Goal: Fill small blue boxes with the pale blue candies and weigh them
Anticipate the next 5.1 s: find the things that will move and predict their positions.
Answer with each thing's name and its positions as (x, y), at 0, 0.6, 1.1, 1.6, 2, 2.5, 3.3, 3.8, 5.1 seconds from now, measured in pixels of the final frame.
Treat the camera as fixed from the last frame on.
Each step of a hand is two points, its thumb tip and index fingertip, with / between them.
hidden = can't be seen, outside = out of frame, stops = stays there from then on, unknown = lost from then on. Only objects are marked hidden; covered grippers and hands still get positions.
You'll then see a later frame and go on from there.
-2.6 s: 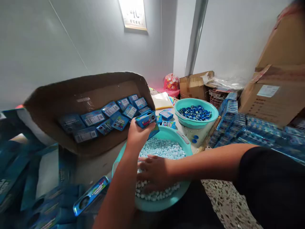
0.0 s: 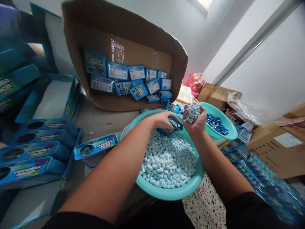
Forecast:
left hand: (171, 130)/(180, 122) (172, 130)/(179, 123) (171, 130)/(177, 122) (172, 131)/(177, 122) (172, 131)/(177, 122) (172, 131)/(176, 125) (171, 131)/(175, 123) (170, 132)/(175, 123) (176, 120)/(175, 120)
right hand: (199, 105)/(196, 104) (199, 108)/(195, 106) (198, 108)/(194, 106) (198, 106)/(193, 106) (196, 106)/(189, 107) (187, 106)/(175, 114) (183, 118)/(174, 113) (165, 175)/(169, 154) (190, 106)/(186, 113)

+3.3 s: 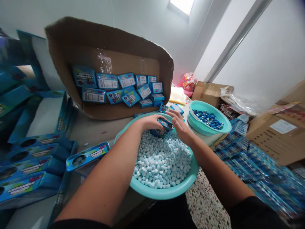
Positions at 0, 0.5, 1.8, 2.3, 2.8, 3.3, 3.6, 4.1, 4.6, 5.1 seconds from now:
handful of pale blue candies: hidden hidden (175, 116) (170, 116) (170, 120) hidden hidden hidden hidden hidden
left hand: (164, 132)/(167, 123) (162, 133)/(167, 124) (167, 121)/(167, 121) (165, 122)/(168, 125) (165, 122)/(167, 126) (166, 123)/(167, 126) (166, 122)/(167, 125) (169, 123)/(168, 126) (175, 119)/(167, 125) outside
right hand: (172, 118)/(164, 115) (159, 175)/(164, 155) (175, 106)/(174, 113) (172, 105)/(170, 112) (171, 112)/(169, 115) (173, 114)/(169, 118) (171, 113)/(167, 122) (166, 126)/(168, 127) (169, 126)/(169, 124) (157, 158)/(151, 150)

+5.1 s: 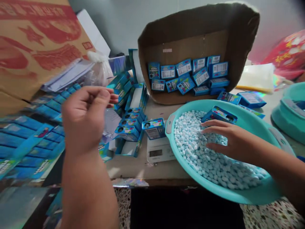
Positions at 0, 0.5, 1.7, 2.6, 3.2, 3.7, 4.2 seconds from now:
small blue candy box: (154, 128) (155, 127) (173, 119) (174, 118) (150, 125) stops
left hand: (109, 93)/(112, 93) (154, 132)/(144, 114) (170, 134)/(185, 130) (163, 124)/(169, 115) (149, 127)/(143, 109) (147, 122)/(142, 109) (149, 126)/(145, 114)
right hand: (205, 147)/(199, 136) (199, 142)/(197, 135) (189, 110)/(188, 115) (183, 112)/(187, 122) (183, 131)/(180, 124) (191, 123)/(189, 125) (183, 129)/(181, 127)

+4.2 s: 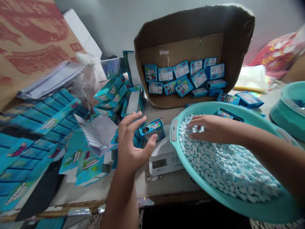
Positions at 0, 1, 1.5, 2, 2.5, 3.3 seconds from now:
small blue candy box: (152, 132) (166, 117) (171, 117) (168, 117) (155, 129) (151, 136)
left hand: (152, 134)/(148, 121) (169, 126)/(182, 120) (173, 126)/(185, 120) (170, 126)/(182, 120) (159, 137)/(157, 123) (149, 126)/(140, 113)
right hand: (189, 134)/(186, 131) (191, 125)/(192, 130) (193, 126)/(188, 129) (195, 125)/(187, 127) (187, 133)/(185, 128) (192, 127)/(190, 127)

